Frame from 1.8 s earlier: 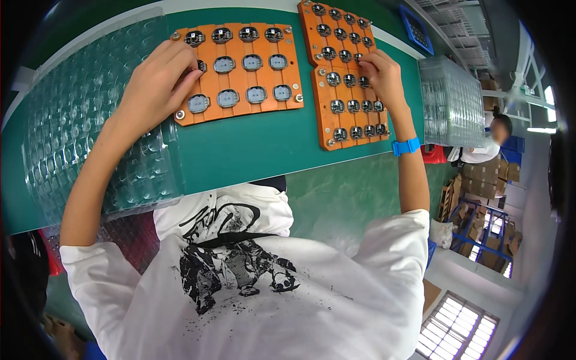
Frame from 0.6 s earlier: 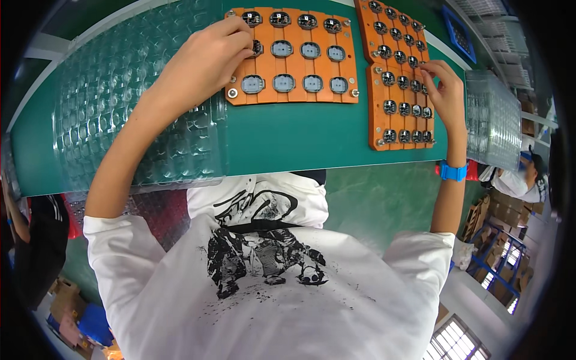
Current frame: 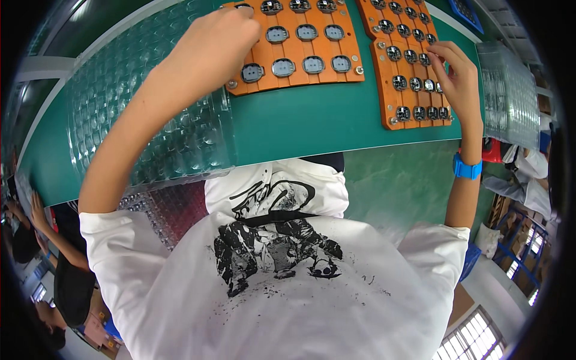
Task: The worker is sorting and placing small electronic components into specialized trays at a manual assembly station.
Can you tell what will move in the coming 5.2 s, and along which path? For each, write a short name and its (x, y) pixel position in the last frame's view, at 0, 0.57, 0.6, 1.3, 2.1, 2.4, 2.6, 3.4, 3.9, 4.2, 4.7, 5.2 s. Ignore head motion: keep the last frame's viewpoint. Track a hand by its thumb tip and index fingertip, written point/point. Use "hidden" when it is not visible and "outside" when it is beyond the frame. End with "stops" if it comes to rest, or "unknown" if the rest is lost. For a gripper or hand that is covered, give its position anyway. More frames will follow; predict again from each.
left hand: (237, 42)/(237, 39) (241, 43)/(231, 38) (239, 42)/(229, 37) outside/(184, 7) (198, 0)/(189, 7) outside/(191, 6) outside/(191, 4) outside/(190, 4) outside/(190, 2) outside/(189, 6) outside/(195, 0) (77, 111)/(64, 105)
right hand: (433, 54)/(431, 48) (450, 94)/(449, 85) (452, 99)/(452, 90) (432, 100)/(453, 81) unknown

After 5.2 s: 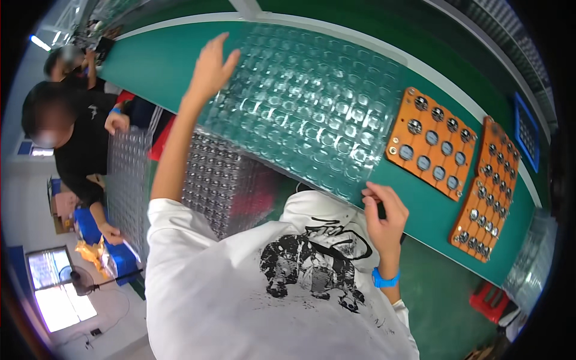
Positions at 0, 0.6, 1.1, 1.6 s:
empty clear plastic tray: (306, 106) (277, 64) hidden hidden
left hand: (236, 50)/(225, 34) (168, 89)/(170, 77) (550, 182)/(536, 145) (455, 228)/(486, 183)
right hand: (370, 196)/(370, 182) (355, 187)/(393, 156) unknown

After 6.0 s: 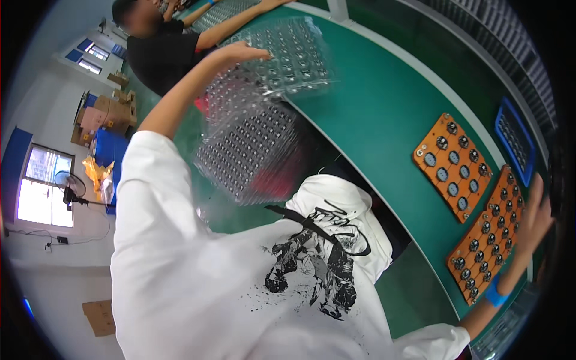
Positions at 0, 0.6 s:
clear plastic tray filled with components: (268, 70) (299, 75)
left hand: (269, 58)/(248, 56) (318, 53)/(291, 53)
right hand: (541, 173)/(548, 153) (297, 156)/(288, 132)

